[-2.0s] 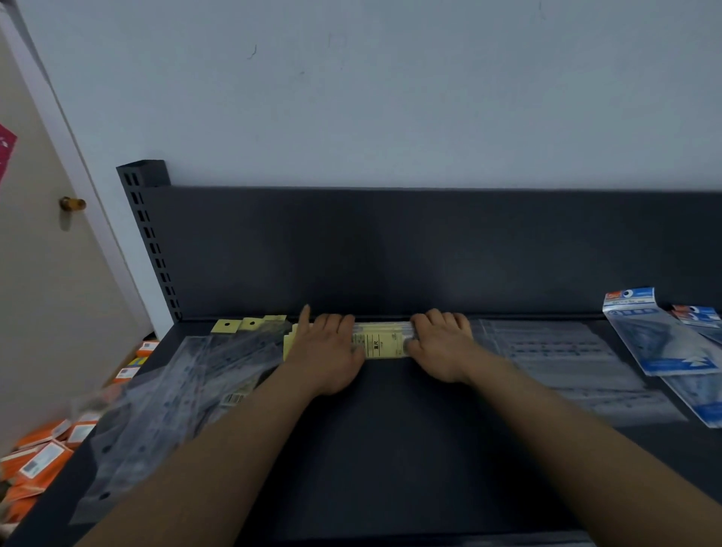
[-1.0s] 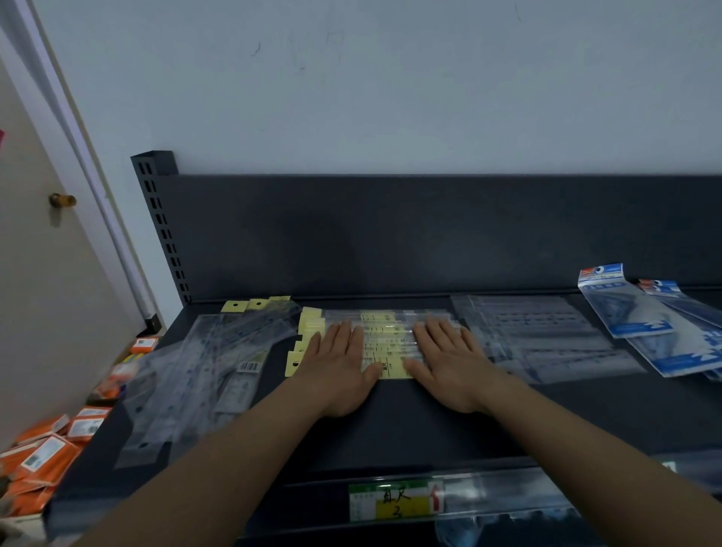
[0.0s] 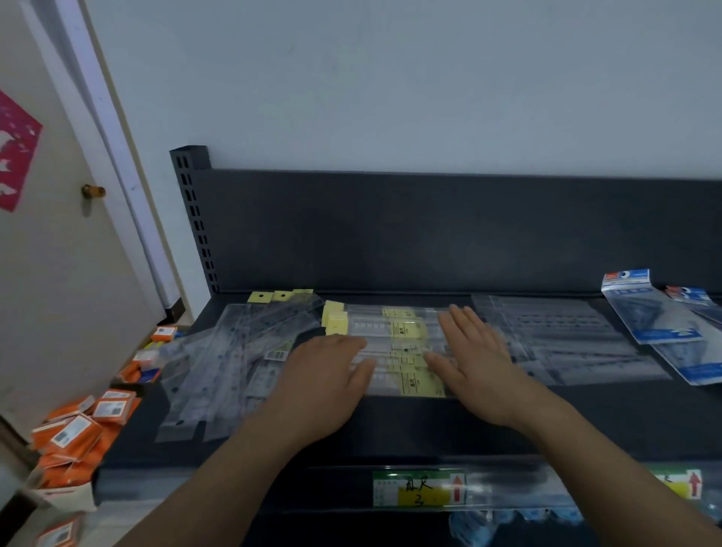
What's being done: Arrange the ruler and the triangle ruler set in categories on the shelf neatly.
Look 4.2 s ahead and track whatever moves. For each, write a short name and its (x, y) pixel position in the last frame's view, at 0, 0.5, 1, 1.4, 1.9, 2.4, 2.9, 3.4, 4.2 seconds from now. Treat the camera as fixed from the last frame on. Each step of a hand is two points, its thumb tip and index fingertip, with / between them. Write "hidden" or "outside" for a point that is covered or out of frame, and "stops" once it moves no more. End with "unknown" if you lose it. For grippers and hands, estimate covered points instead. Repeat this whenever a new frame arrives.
bunch of rulers in clear sleeves: (223, 361) (236, 354) (225, 341) (230, 322) (278, 315) (289, 322) (206, 352) (154, 382) (171, 364)
left hand: (372, 353)/(369, 325) (240, 353)/(211, 356) (210, 327)/(202, 328) (210, 321)/(223, 314) (255, 287)/(238, 279) (264, 298)/(282, 303) (189, 312)/(210, 314) (129, 333)/(165, 344) (171, 326)/(189, 327)
right hand: (427, 350)/(440, 306) (278, 335)/(280, 314) (242, 334)/(250, 321) (307, 283)/(304, 295) (329, 284)/(325, 293) (303, 305)/(296, 315) (297, 326)/(291, 307) (289, 343)/(278, 329) (275, 318)/(257, 314)

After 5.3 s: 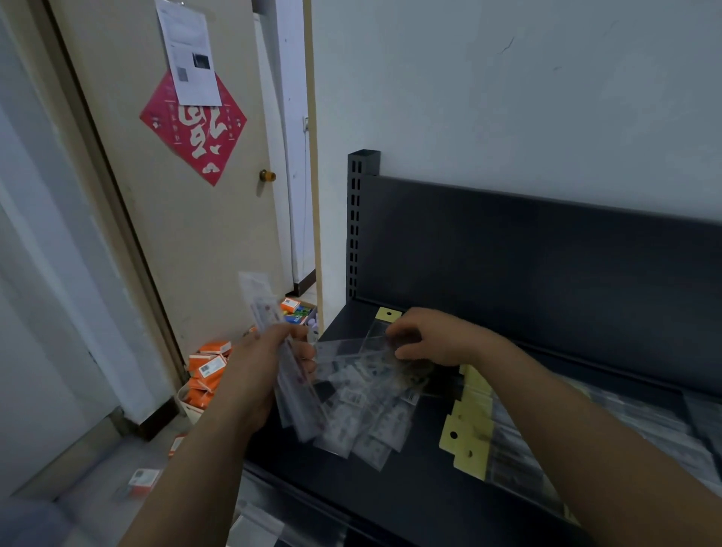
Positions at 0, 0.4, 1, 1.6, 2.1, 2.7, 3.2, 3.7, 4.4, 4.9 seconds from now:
bunch of rulers in clear sleeves: (284, 361) (286, 365) (305, 358) (389, 369) (340, 381) (281, 382) (329, 380) (291, 373) (307, 373) (298, 368)
left hand: (297, 327)/(308, 335) (298, 333)/(312, 341) (318, 324)/(325, 326) (384, 315)/(395, 321) (357, 339)/(361, 341) (303, 343)/(317, 346) (370, 340)/(358, 339) (309, 335)/(325, 336) (340, 332)/(331, 336) (327, 329)/(314, 311)
right hand: (393, 350)/(384, 333) (396, 361)/(392, 347) (431, 258)/(427, 258) (415, 347)/(413, 361) (427, 334)/(409, 330) (417, 373)/(407, 360) (407, 321)/(407, 315) (409, 390)/(404, 364) (393, 343)/(390, 329) (406, 369)/(400, 342)

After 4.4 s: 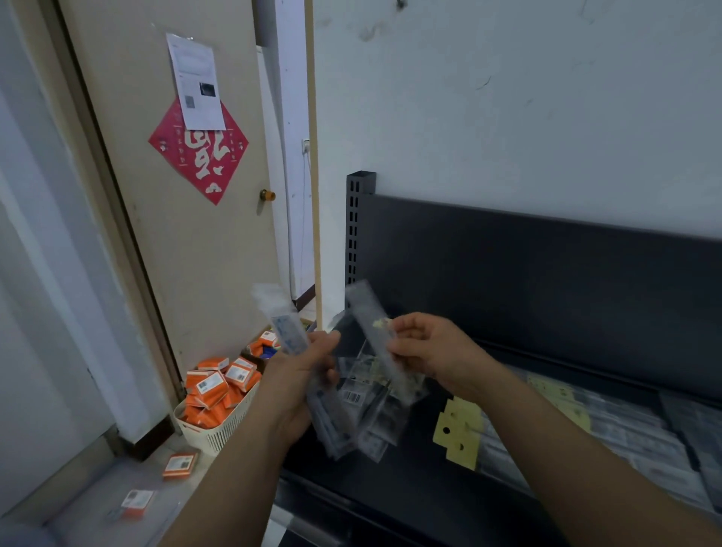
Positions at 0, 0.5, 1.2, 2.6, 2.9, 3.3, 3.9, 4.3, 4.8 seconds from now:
bunch of rulers in clear sleeves: (310, 372) (302, 368) (317, 360) (441, 431) (456, 487) (486, 508) outside outside outside
left hand: (340, 334)/(332, 338) (328, 331)/(316, 317) (334, 329)/(333, 323) (383, 371)/(366, 322) (422, 459)/(429, 417) (433, 479)/(437, 447) (608, 509)/(606, 495) outside outside
right hand: (389, 346)/(386, 333) (402, 372)/(396, 347) (379, 329)/(371, 328) (484, 451)/(450, 401) (508, 511)/(500, 460) (542, 535)/(533, 489) outside outside outside

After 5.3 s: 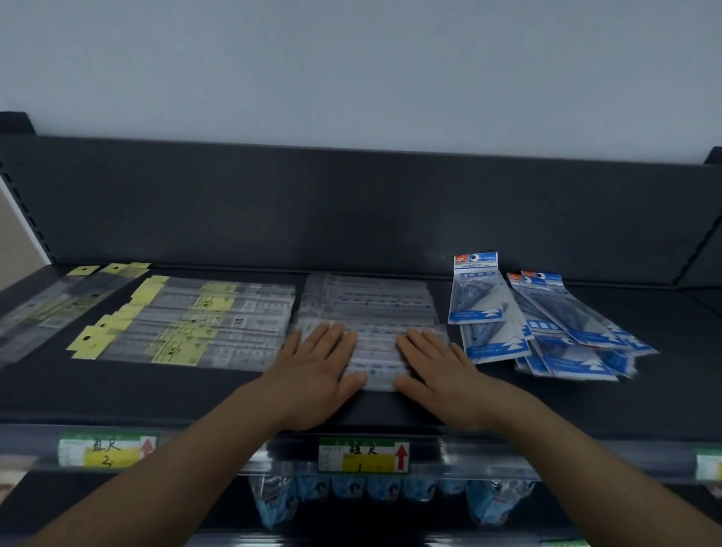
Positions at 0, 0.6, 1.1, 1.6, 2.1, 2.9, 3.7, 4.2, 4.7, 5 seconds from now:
bunch of rulers in clear sleeves: (377, 359) (380, 368) (382, 379) (382, 374) (381, 372) (396, 360) stops
single ruler in a clear sleeve: hidden hidden hidden hidden hidden hidden (9, 340) (55, 281) (65, 286) (133, 292)
small bunch of yellow-tab rulers: (59, 308) (59, 308) (59, 308) (59, 308) (59, 308) (59, 308) (50, 315) (2, 293) outside (39, 297)
left hand: (363, 372)/(354, 324) (341, 361)/(350, 350) (349, 386)/(344, 353) (349, 398)/(343, 368) (342, 387)/(340, 369) (119, 325)/(128, 310) (21, 312)/(4, 316) outside outside (38, 290)/(51, 289)
right hand: (396, 373)/(398, 330) (421, 384)/(425, 339) (429, 396)/(422, 348) (421, 398)/(417, 370) (422, 397)/(416, 373) (203, 322)/(210, 303) (75, 298)/(97, 305) (67, 261)/(65, 261) (134, 258)/(131, 265) (200, 283)/(211, 267)

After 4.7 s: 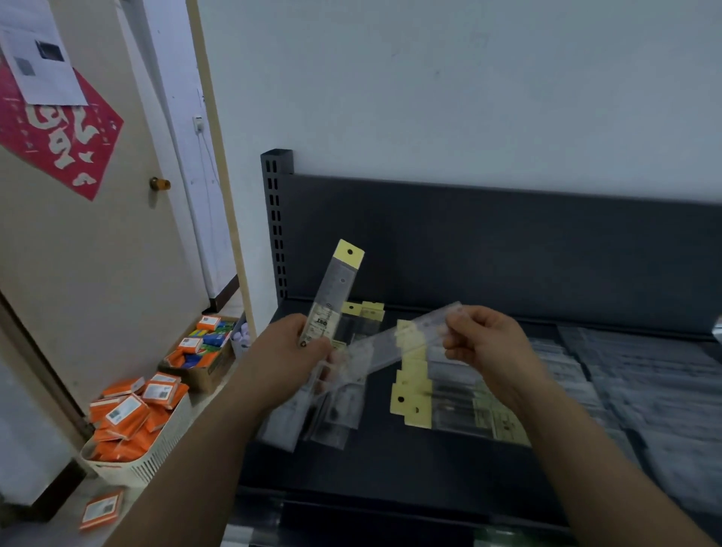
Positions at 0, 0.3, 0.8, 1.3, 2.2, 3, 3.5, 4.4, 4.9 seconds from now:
single ruler in a clear sleeve: (389, 344) (476, 359) outside outside hidden hidden hidden hidden hidden
small bunch of yellow-tab rulers: (316, 336) (363, 354) (593, 410) (651, 440) (306, 347) (281, 355) (308, 346) (275, 362) (271, 352)
left hand: (326, 336)/(328, 334) (389, 354)/(393, 351) (672, 451)/(646, 441) outside/(701, 469) (343, 373)/(318, 371) (310, 379)/(297, 358) (306, 319)/(316, 336) (278, 350)/(291, 357) (282, 337)/(290, 347)
right hand: (449, 316)/(442, 322) (542, 352)/(541, 332) outside outside (447, 377)/(435, 360) (338, 363)/(368, 339) (334, 342)/(327, 353) (353, 373)/(375, 352) (339, 335)/(338, 350)

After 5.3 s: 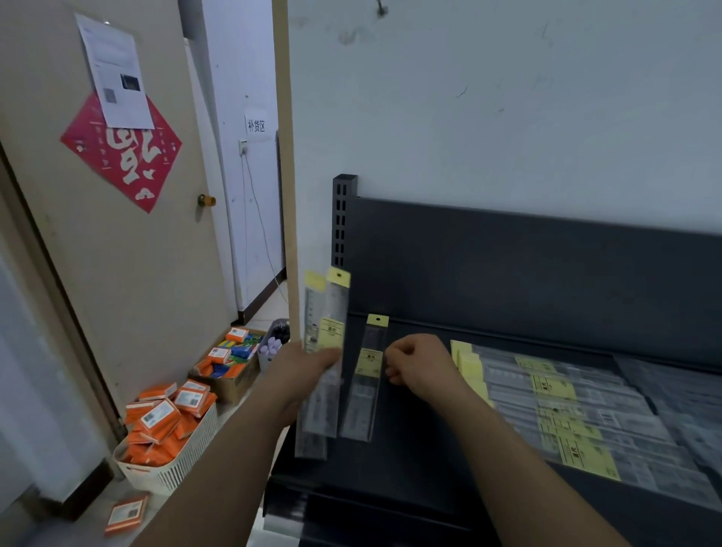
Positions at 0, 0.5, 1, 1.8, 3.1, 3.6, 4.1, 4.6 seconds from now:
stack of yellow-label rulers: (558, 406) (558, 406) (558, 406) (558, 406) (558, 406) (558, 406) (560, 407) (542, 401)
small bunch of yellow-tab rulers: (324, 359) (338, 366) (343, 367) (305, 343) (582, 466) (576, 458) (582, 492) (582, 492)
left hand: (340, 354)/(344, 350) (351, 362)/(356, 357) (357, 358)/(365, 353) (325, 322)/(328, 316) (567, 476)/(550, 427) (555, 451)/(555, 419) (542, 396)/(523, 370) (529, 393)/(492, 348)
right hand: (389, 350)/(382, 362) (372, 376)/(375, 373) (382, 366)/(374, 357) (373, 361)/(360, 353) (656, 495)/(619, 453) (648, 488)/(603, 429) (642, 419)/(622, 385) (585, 402)/(593, 370)

